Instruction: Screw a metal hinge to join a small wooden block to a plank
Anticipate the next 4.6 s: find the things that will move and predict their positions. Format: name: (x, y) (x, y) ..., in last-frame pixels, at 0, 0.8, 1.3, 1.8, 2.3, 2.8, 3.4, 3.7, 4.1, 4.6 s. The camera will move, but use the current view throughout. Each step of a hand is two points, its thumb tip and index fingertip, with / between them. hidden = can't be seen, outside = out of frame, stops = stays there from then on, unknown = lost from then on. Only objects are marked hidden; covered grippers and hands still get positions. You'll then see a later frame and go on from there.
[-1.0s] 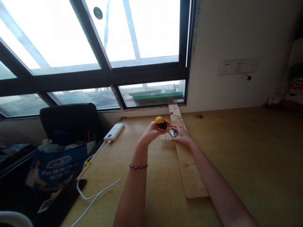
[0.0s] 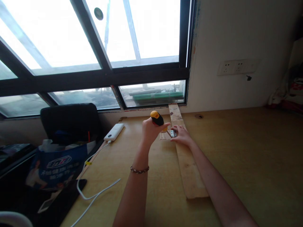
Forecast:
yellow and black screwdriver: (160, 122) (157, 121) (162, 121) (163, 122) (165, 123) (166, 121) stops
left hand: (167, 124)/(159, 126) (164, 121)/(156, 124) (169, 122)/(164, 122) (171, 123)/(165, 124) (172, 125)/(168, 124) (172, 126)/(170, 123) (172, 125)/(170, 123) (172, 126)/(171, 124) (174, 126)/(170, 123) (171, 124)/(166, 118)
right hand: (171, 141)/(171, 129) (173, 140)/(174, 125) (177, 137)/(178, 124) stops

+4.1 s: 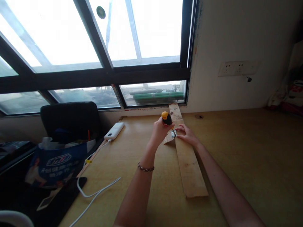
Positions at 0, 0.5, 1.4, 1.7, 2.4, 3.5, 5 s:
left hand: (174, 125)/(171, 123) (171, 123)/(167, 118) (171, 125)/(166, 118) (174, 124)/(163, 114) (169, 121)/(165, 116) (172, 123)/(169, 119) (170, 124)/(166, 119)

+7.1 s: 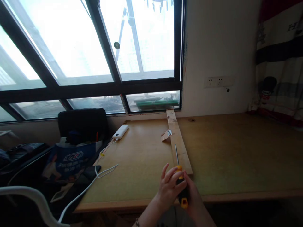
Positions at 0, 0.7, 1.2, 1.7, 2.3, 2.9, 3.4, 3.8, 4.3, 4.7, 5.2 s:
yellow and black screwdriver: (181, 180) (206, 152) (207, 153) (207, 153) (205, 152) (202, 149) stops
small hinged wooden block: (165, 136) (165, 136) (165, 136) (165, 136) (165, 136) (165, 136) (165, 136) (164, 135) (163, 133) (164, 130) (168, 128)
left hand: (182, 183)/(189, 185) (156, 220)/(160, 216) (145, 198)/(146, 195) (152, 149)/(152, 156) (162, 149)/(161, 155) (163, 149)/(164, 152) (164, 144)/(163, 145) (165, 138)/(166, 139) (166, 138)/(168, 140) (167, 138)/(170, 139) (170, 139)/(173, 141)
right hand: (182, 174)/(172, 175) (204, 153)/(205, 153) (207, 154)/(208, 154) (206, 153)/(208, 153) (204, 154)/(207, 152) (195, 148)/(197, 142) (173, 140)/(172, 132) (173, 139)/(172, 132) (173, 139)/(172, 132) (173, 139)/(172, 132) (174, 138)/(178, 128)

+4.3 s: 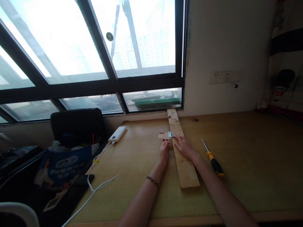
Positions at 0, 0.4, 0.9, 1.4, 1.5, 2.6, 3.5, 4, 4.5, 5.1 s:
small hinged wooden block: (164, 136) (165, 133) (169, 130) (177, 133) (177, 134) (177, 133) (167, 131) (165, 133) (164, 136) (164, 138)
left hand: (168, 142)/(170, 145) (169, 143)/(172, 143) (172, 144)/(176, 147) (172, 144)/(172, 138) (172, 144)/(171, 137) (173, 145)/(175, 140) (171, 144)/(170, 137) (165, 144)/(166, 138) (161, 142)/(167, 139) (160, 142)/(167, 141)
right hand: (176, 143)/(174, 135) (176, 144)/(174, 135) (177, 143)/(181, 131) (180, 140)/(183, 131) (178, 141)/(181, 132) (182, 138)/(189, 130) (184, 138)/(187, 133) (184, 141)/(185, 138) (183, 143)/(182, 143) (184, 143)/(183, 143)

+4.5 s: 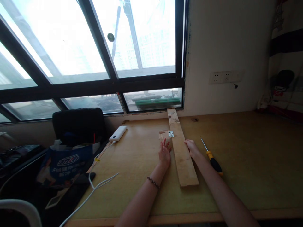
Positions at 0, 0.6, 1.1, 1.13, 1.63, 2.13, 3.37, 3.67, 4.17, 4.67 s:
long wooden plank: (180, 146) (180, 146) (180, 146) (180, 146) (180, 146) (180, 146) (231, 123) (229, 116) (224, 113) (228, 114)
small hinged wooden block: (164, 135) (164, 137) (165, 138) (165, 138) (166, 138) (165, 138) (211, 116) (212, 110) (209, 109) (212, 109)
left hand: (161, 142)/(167, 138) (160, 142)/(166, 140) (164, 142)/(168, 142) (166, 142)/(169, 142) (177, 150)/(176, 145) (176, 153)/(175, 145) (232, 140)/(222, 130) (229, 134)/(222, 126) (227, 131)/(224, 123) (231, 133)/(229, 124)
right hand: (183, 142)/(182, 142) (183, 142)/(183, 142) (182, 141)/(181, 142) (182, 141)/(181, 142) (182, 142)/(180, 142) (183, 143)/(182, 146) (238, 136)/(234, 140) (235, 127)/(232, 132) (231, 122)/(228, 127) (236, 123)/(232, 128)

